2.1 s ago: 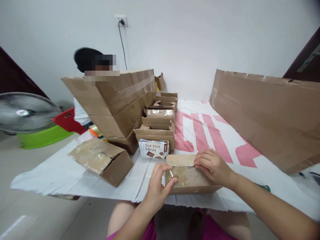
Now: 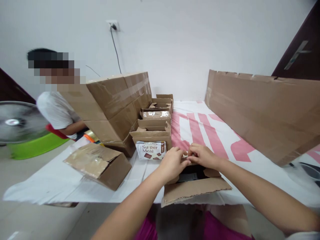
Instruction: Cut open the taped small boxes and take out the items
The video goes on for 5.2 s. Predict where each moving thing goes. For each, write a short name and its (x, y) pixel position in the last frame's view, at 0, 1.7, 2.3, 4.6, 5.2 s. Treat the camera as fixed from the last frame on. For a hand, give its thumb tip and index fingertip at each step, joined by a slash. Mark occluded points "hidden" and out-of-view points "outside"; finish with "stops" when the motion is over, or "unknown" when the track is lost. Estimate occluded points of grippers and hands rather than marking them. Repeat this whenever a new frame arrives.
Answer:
small cardboard box: (193, 181) (192, 181) (191, 179) (192, 173) (193, 170)
left hand: (188, 161)/(186, 159) (181, 155)/(182, 157) (160, 139)/(160, 142) (176, 188)/(178, 166) (177, 195)/(177, 166)
right hand: (188, 158)/(190, 158) (192, 164)/(190, 166) (193, 164)/(190, 166) (233, 174)/(229, 171) (180, 176)/(180, 172)

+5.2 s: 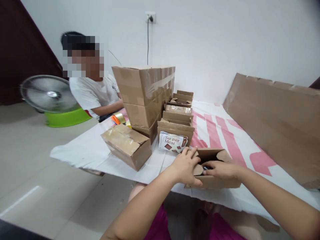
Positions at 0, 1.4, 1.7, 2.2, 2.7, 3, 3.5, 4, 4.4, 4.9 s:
small cardboard box: (214, 169) (177, 163) (168, 151) (176, 151) (176, 151) (176, 151) (176, 151) (176, 146) (175, 139) (176, 129)
green snack packet: hidden (256, 170) (229, 173) (235, 176) (236, 148) (236, 145) (215, 185) (213, 177) (212, 177) (214, 179)
left hand: (201, 188)/(200, 162) (166, 172)/(159, 141) (157, 156)/(153, 138) (216, 192)/(224, 174) (218, 153)/(212, 139) (223, 149)/(215, 137) (191, 188)/(186, 175) (174, 164)/(167, 168) (173, 155)/(170, 158) (179, 144)/(176, 143)
right hand: (203, 172)/(200, 168) (255, 177)/(258, 166) (227, 179)/(230, 176) (222, 183)/(225, 177) (231, 152)/(234, 147) (232, 145)/(235, 142) (208, 186)/(208, 181) (202, 178)/(201, 175) stops

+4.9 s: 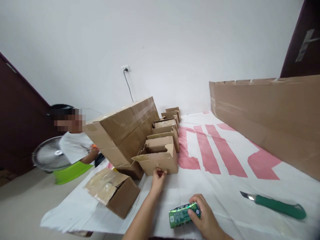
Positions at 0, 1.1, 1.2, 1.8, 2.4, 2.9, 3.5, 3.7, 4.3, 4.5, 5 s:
green snack packet: (185, 215) (158, 178) stops
small cardboard box with shiny tape: (112, 191) (115, 191) (114, 192) (166, 203) (205, 203) (205, 203) (202, 206) (203, 206) (204, 204) stops
green utility knife: (274, 205) (274, 205) (274, 205) (274, 205) (272, 203) (247, 169) (194, 188) (203, 190) (232, 194) (239, 195) (252, 200)
left hand: (166, 171)/(164, 171) (120, 196)/(116, 183) (116, 204)/(116, 187) (188, 239)/(185, 208) (179, 211)/(177, 192) stops
right hand: (191, 208)/(190, 205) (193, 208)/(192, 203) (193, 208)/(192, 204) outside/(199, 197) (267, 206)/(265, 194) (252, 180)/(246, 168) (203, 197)/(187, 187) (213, 200)/(195, 190) (254, 199)/(225, 191) (258, 201)/(236, 187) (253, 195)/(244, 187)

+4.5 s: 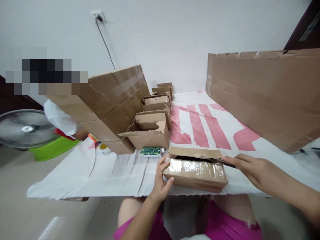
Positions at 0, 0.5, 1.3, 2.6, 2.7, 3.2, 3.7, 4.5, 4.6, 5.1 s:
small cardboard box with shiny tape: (195, 169) (195, 169) (195, 167) (202, 171) (201, 170) (198, 165) (198, 165) (194, 166) stops
green utility knife: (226, 163) (234, 166) (238, 171) stops
left hand: (172, 177)/(168, 163) (172, 177)/(168, 163) (173, 179)/(164, 164) (175, 180)/(172, 174) (174, 178)/(171, 175) (170, 171)/(169, 169) (167, 170)/(167, 171) (188, 211)/(195, 214) (185, 211)/(192, 213) (176, 200)/(182, 201)
right hand: (242, 166)/(225, 157) (236, 162)/(228, 157) (216, 181)/(221, 154) (223, 171)/(224, 160) (222, 171)/(223, 160) (217, 168)/(218, 158) (217, 169)/(218, 159) (229, 183)/(224, 183) (241, 171)/(237, 171) (278, 167)/(279, 163)

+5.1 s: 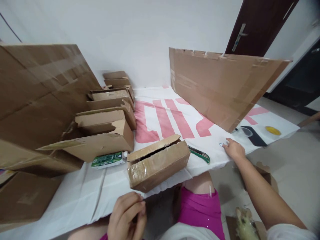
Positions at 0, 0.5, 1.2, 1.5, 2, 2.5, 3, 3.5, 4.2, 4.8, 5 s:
small cardboard box with shiny tape: (158, 163) (159, 164) (156, 166) (156, 165) (152, 167) (156, 167) (155, 167) (155, 169) (158, 167) stops
left hand: (140, 206)/(145, 206) (134, 182)/(133, 174) (128, 174)/(131, 178) (128, 176)/(133, 178) (129, 175)/(134, 177) (128, 178)/(134, 174) (128, 178)/(134, 177) (128, 178)/(134, 181) (128, 178)/(135, 174) stops
right hand: (224, 144)/(225, 142) (201, 149)/(198, 144) (185, 156)/(183, 148) (187, 157)/(184, 151) (156, 167)/(152, 158) (148, 162)/(145, 162) (150, 161)/(149, 166) (159, 162)/(157, 167) (174, 152)/(175, 157) (176, 140)/(175, 144) (173, 136)/(172, 138)

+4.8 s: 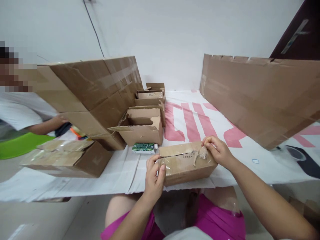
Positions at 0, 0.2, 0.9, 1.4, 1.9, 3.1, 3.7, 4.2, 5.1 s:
left hand: (163, 165)/(166, 165) (163, 165)/(167, 164) (164, 165)/(163, 161) (164, 163)/(164, 155) stops
right hand: (207, 143)/(206, 146) (204, 138)/(203, 140) (231, 127)/(232, 131) (208, 137)/(208, 138) (184, 143)/(179, 144) (184, 145)/(181, 148) (183, 147)/(181, 149) (183, 146)/(181, 149) (184, 146)/(184, 148)

